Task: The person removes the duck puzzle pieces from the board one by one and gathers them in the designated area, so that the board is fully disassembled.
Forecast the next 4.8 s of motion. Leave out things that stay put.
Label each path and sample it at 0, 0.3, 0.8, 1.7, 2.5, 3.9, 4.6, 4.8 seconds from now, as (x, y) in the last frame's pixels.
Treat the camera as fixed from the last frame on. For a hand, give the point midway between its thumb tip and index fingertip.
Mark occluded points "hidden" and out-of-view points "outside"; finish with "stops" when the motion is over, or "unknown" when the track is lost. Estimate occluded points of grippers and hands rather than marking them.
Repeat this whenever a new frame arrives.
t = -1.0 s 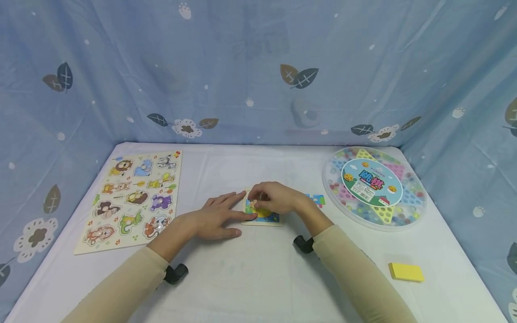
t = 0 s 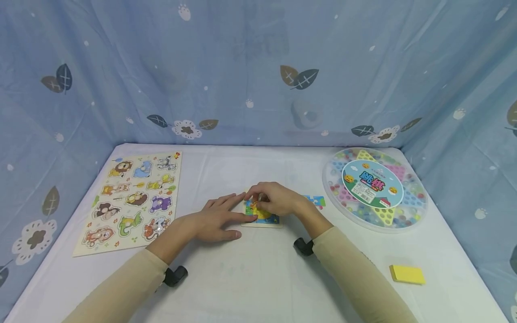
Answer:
blue and yellow duck puzzle edge piece: (251, 208) (252, 206) (253, 206) (254, 205) (263, 203) (291, 212) stops
right hand: (252, 204) (252, 203) (254, 202) (255, 201) (263, 200) (292, 208) stops

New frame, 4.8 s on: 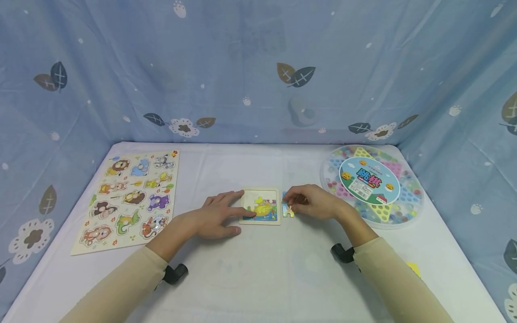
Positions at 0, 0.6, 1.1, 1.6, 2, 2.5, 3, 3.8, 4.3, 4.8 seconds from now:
right hand: (289, 206) (289, 208) (281, 201) (261, 203) (258, 201) (259, 202) (261, 203) (262, 201) (264, 200) (266, 198)

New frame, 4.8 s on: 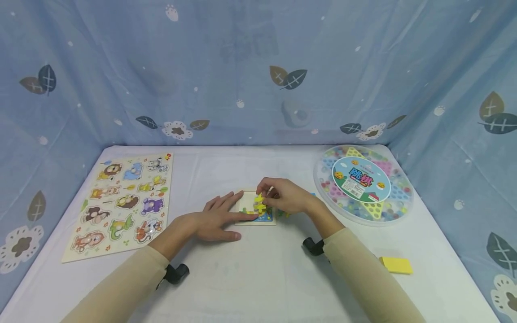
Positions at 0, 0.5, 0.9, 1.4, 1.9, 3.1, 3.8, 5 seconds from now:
yellow duck body puzzle piece: (259, 203) (267, 204) (277, 202) (289, 206) (294, 209) (299, 212) stops
right hand: (261, 199) (269, 199) (278, 197) (291, 201) (296, 205) (301, 209) (283, 204) (265, 206)

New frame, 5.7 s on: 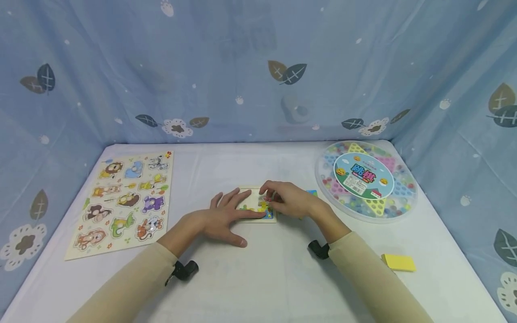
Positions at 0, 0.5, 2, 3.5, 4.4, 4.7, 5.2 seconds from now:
multicolored duck tail puzzle piece: (265, 201) (265, 200) (294, 195) (311, 210) stops
right hand: (265, 201) (264, 201) (296, 196) (315, 209) (314, 209) (309, 208) (286, 207)

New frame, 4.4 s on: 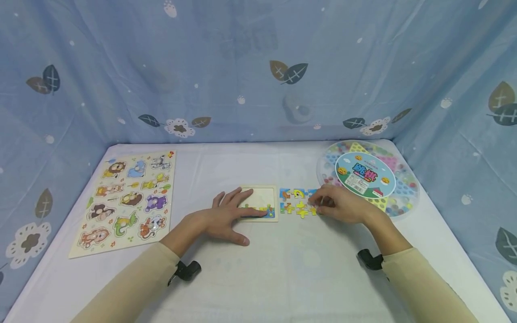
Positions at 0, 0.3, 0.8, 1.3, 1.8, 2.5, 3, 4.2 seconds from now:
left hand: (259, 229) (259, 229) (253, 212) (247, 207) stops
right hand: (316, 208) (310, 206) (287, 205) (266, 207) (251, 209) (250, 212) (250, 211) (250, 206)

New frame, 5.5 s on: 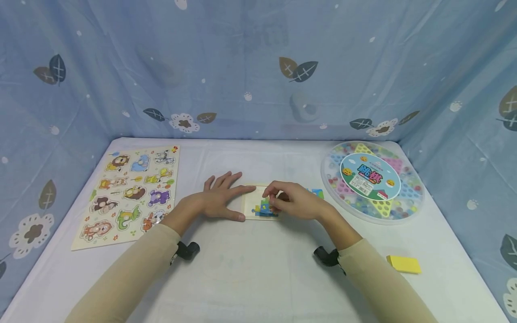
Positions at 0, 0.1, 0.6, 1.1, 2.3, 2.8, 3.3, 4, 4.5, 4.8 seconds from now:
blue and green puzzle corner piece: (267, 207) (268, 207) (277, 208) (288, 213) (289, 222) stops
right hand: (267, 201) (269, 201) (278, 204) (291, 208) (293, 219) (291, 218) (278, 208) (260, 210) stops

